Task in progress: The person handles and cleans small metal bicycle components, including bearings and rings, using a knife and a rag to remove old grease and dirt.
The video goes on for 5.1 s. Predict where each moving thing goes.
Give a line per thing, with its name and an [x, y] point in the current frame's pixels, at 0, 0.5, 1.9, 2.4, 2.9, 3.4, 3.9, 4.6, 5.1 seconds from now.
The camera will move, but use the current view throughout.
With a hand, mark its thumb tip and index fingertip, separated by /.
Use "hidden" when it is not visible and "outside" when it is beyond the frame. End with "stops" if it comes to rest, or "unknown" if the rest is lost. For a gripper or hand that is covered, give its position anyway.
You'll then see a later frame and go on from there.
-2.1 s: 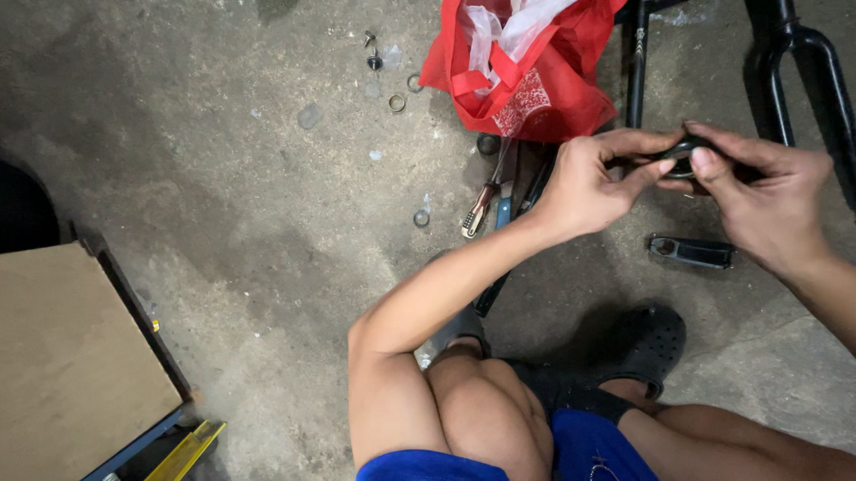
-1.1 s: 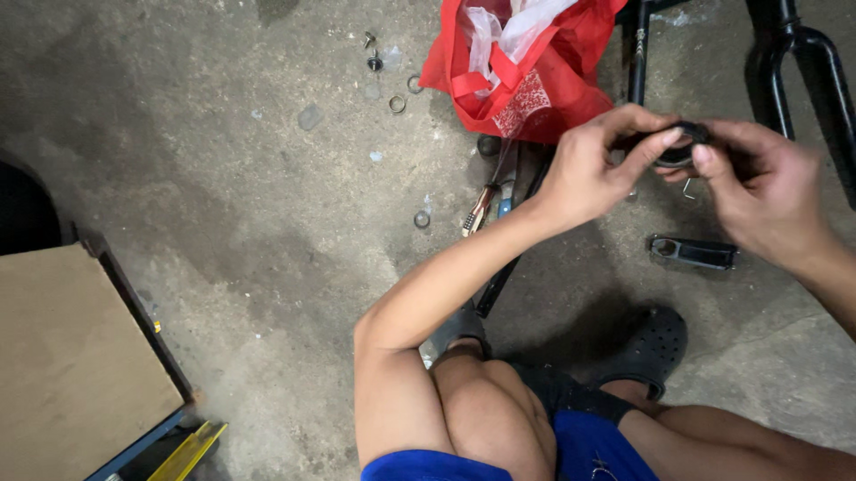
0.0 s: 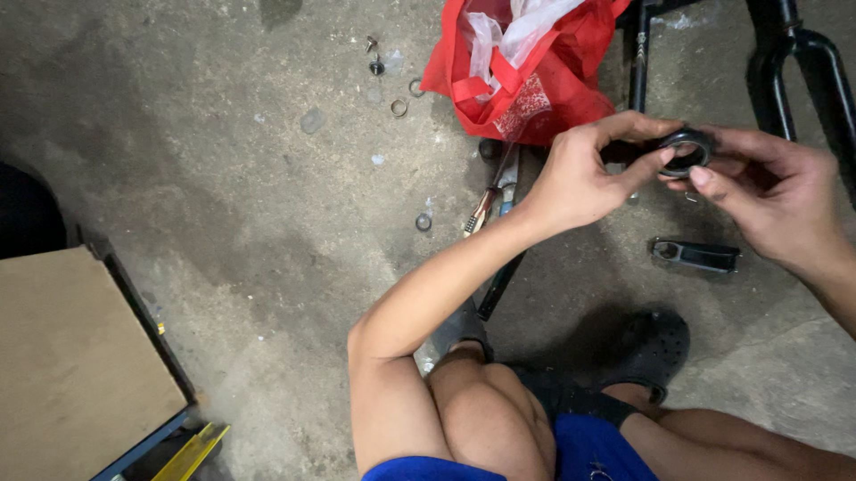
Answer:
black headset bearing cup: [683, 152] [690, 157] [620, 155] [491, 189] [481, 199] stops
screwdriver with patterned handle: [491, 192] [491, 192] [491, 192] [491, 192] [487, 210] [431, 175] [424, 170] [426, 180] [422, 186]
left hand: [668, 156]/[676, 125] [671, 165]/[676, 135] [609, 151]/[615, 137] [486, 186]/[487, 176] [480, 192]/[476, 179] [484, 209]/[478, 180] stops
right hand: [700, 174]/[696, 134] [706, 166]/[695, 142] [641, 155]/[626, 149] [524, 199]/[544, 200] [529, 203]/[551, 196] [539, 179]/[540, 189] [518, 161]/[523, 182] [505, 175]/[515, 194] [489, 180]/[503, 200]

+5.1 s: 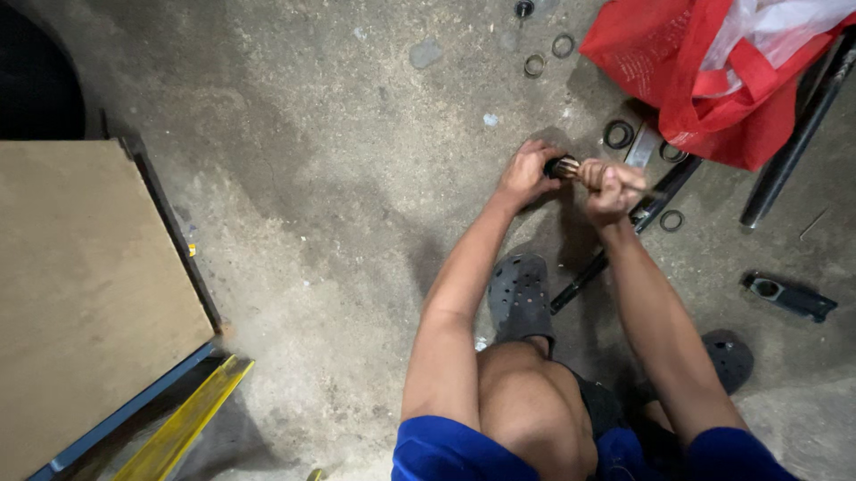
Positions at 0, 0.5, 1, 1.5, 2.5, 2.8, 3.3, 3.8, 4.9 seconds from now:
black headset bearing cup: [558, 168] [561, 170] [555, 172] [562, 170] [561, 166] [556, 146] [580, 153] [575, 137] [576, 149]
screwdriver with patterned handle: [609, 179] [638, 182] [603, 178] [640, 180] [637, 197] [578, 219] [556, 214] stops
left hand: [558, 188]/[564, 151] [558, 188]/[561, 153] [557, 189]/[564, 153] [559, 191]/[563, 156] [566, 184]/[564, 149] [562, 164]/[556, 126] [581, 175]/[587, 130] [567, 137]/[575, 119] [533, 80]/[525, 64]
right hand: [612, 166]/[614, 189] [645, 172]/[639, 196] [607, 160]/[611, 183] [633, 165]/[637, 190] [657, 156]/[650, 175] [575, 199]/[573, 199] [601, 160]/[593, 153] [586, 141]/[582, 136] [590, 145]/[586, 149]

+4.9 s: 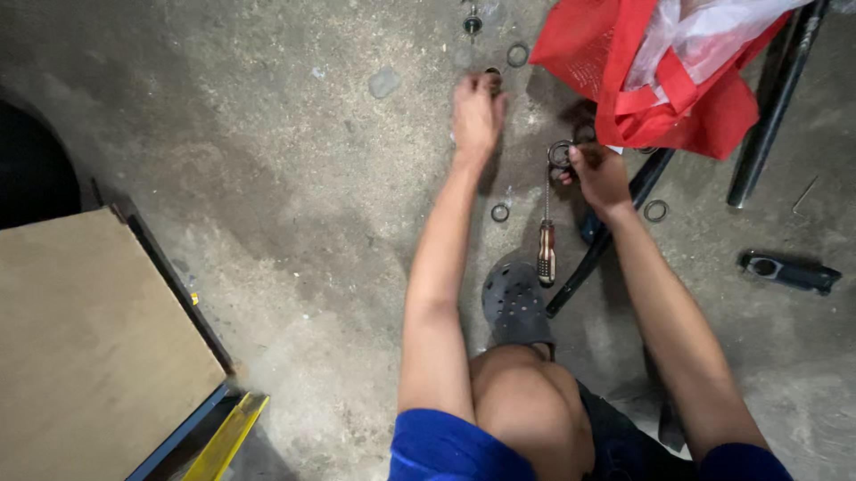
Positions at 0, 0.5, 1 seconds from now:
small metal ring: [491, 79] [531, 91] [534, 110]
left hand: [506, 94]/[496, 79] [530, 111]/[525, 104] [530, 130]/[514, 121]

